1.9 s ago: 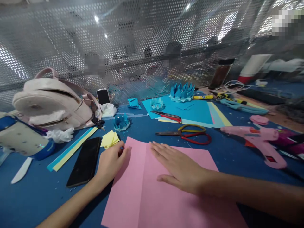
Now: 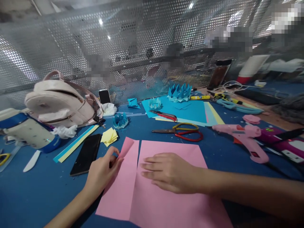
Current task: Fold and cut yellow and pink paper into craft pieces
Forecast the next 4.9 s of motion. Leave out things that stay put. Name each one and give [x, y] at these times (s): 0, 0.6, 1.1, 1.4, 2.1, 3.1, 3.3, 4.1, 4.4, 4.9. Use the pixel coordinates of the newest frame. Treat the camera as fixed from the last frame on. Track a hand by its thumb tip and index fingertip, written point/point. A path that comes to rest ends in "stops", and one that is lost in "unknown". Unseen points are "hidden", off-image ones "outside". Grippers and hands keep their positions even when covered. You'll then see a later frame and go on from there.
large pink paper sheet: [173, 181] [173, 181] [173, 181] [173, 181] [173, 181] [173, 181] [173, 181] [173, 181] [174, 189] [162, 179]
narrow pink paper strip: [123, 176] [121, 176] [121, 176] [121, 176] [116, 182] [113, 178] [119, 148] [151, 113] stops
left hand: [120, 156]/[118, 156] [118, 165]/[116, 156] [113, 171]/[110, 155] [108, 177]/[112, 162] [106, 186]/[103, 164] [103, 191]/[109, 180] [106, 166]/[115, 160] [150, 139]/[151, 135] [149, 146]/[147, 144] [127, 161]/[130, 164]
right hand: [153, 183]/[142, 175] [153, 183]/[141, 176] [157, 219]/[142, 203] [155, 214]/[141, 201] [155, 213]/[142, 201] [154, 212]/[140, 199] [154, 213]/[141, 200] [160, 212]/[146, 201] [159, 162]/[149, 154] [182, 157]/[165, 158]

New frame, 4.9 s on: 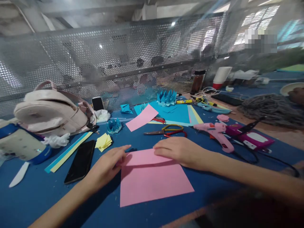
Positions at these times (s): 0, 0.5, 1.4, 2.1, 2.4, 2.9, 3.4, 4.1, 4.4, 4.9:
large pink paper sheet: [153, 174] [153, 177] [153, 182] [152, 182] [152, 183] [153, 183] stops
left hand: [122, 161]/[124, 163] [130, 172]/[136, 167] [135, 170]/[144, 161] [136, 172]/[144, 165] [136, 173]/[144, 165] [137, 173]/[145, 166] [136, 173]/[145, 166] [143, 189]/[152, 183] [141, 182]/[153, 180] [138, 192]/[155, 184]
right hand: [168, 152]/[154, 154] [159, 177]/[143, 155] [157, 173]/[144, 163] [158, 174]/[145, 165] [158, 174]/[146, 166] [158, 174]/[147, 168] [158, 174]/[148, 168] [159, 173]/[148, 168] [159, 176]/[144, 162] [159, 177]/[143, 162]

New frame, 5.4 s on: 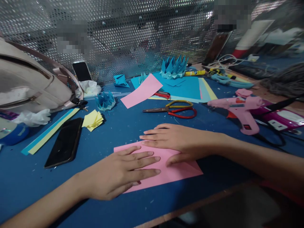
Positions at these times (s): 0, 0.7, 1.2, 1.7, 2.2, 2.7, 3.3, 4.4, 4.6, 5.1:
large pink paper sheet: [156, 165] [156, 165] [156, 165] [156, 165] [157, 166] [156, 166] [157, 163] [152, 162] [155, 163] [151, 170]
left hand: [138, 184]/[160, 174] [139, 189]/[160, 173] [139, 182]/[163, 171] [138, 182]/[162, 175] [138, 181]/[164, 176] [137, 183]/[163, 179] [133, 188]/[158, 177] [128, 185]/[164, 182] [130, 186]/[166, 186] [156, 145]/[159, 131]

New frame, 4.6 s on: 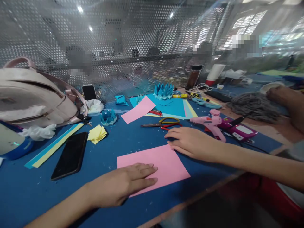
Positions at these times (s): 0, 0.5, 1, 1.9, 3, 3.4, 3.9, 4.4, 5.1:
large pink paper sheet: [152, 167] [149, 171] [144, 151] [136, 145] [134, 149] [135, 150] [138, 147] [137, 150] [140, 151]
left hand: [133, 186]/[161, 181] [152, 151]/[154, 140] [146, 128]/[144, 134] [134, 124]/[131, 124] [134, 126]/[132, 132] [137, 127]/[134, 133] [141, 122]/[136, 130] [141, 123]/[134, 133] [139, 122]/[129, 136]
right hand: [171, 145]/[169, 146] [161, 145]/[161, 145] [155, 131]/[154, 130] [152, 121]/[153, 117] [148, 117]/[149, 120] [145, 119]/[144, 117] [134, 112]/[134, 113] [134, 109]/[136, 115] [133, 114]/[135, 117]

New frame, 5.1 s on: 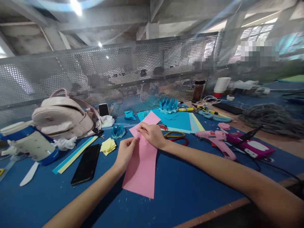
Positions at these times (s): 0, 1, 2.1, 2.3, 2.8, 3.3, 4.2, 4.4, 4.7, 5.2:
large pink paper sheet: [142, 162] [150, 128] [139, 157] [139, 156] [139, 153] [133, 151] [145, 121] [144, 127] [132, 154] [144, 169]
left hand: [140, 136]/[133, 148] [119, 126]/[123, 128] [140, 140]/[128, 147] [139, 140]/[128, 147] [137, 139]/[125, 147] [135, 135]/[130, 145] [113, 123]/[115, 125] [108, 121]/[111, 122] [126, 129]/[135, 129] [141, 142]/[150, 141]
right hand: [136, 129]/[138, 132] [162, 101]/[163, 108] [133, 139]/[136, 138] [136, 134]/[139, 134] [149, 117]/[150, 119] [138, 130]/[143, 131] [156, 107]/[157, 108] [153, 113]/[154, 115] [148, 125]/[147, 127] [138, 136]/[139, 131]

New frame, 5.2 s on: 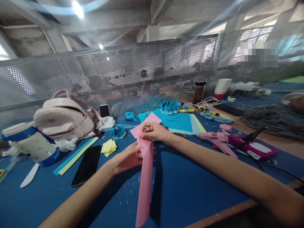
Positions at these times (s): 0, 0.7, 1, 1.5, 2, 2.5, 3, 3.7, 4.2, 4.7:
large pink paper sheet: [145, 171] [138, 163] [147, 181] [147, 183] [147, 182] [136, 143] [142, 150] [151, 169] [146, 165] [147, 170]
left hand: [142, 144]/[151, 142] [133, 138]/[126, 123] [134, 148]/[134, 149] [140, 148]/[136, 151] [140, 146]/[138, 150] [122, 132]/[124, 137] [125, 151]/[130, 137] [153, 202]/[156, 168] [127, 156]/[134, 140] [121, 165]/[135, 155]
right hand: [140, 137]/[141, 132] [141, 135]/[143, 137] [142, 147]/[140, 146] [139, 149]/[141, 151] [140, 147]/[142, 149] [147, 123]/[148, 127] [155, 151]/[154, 148] [156, 147]/[151, 139] [152, 139]/[152, 138] [163, 161]/[155, 163]

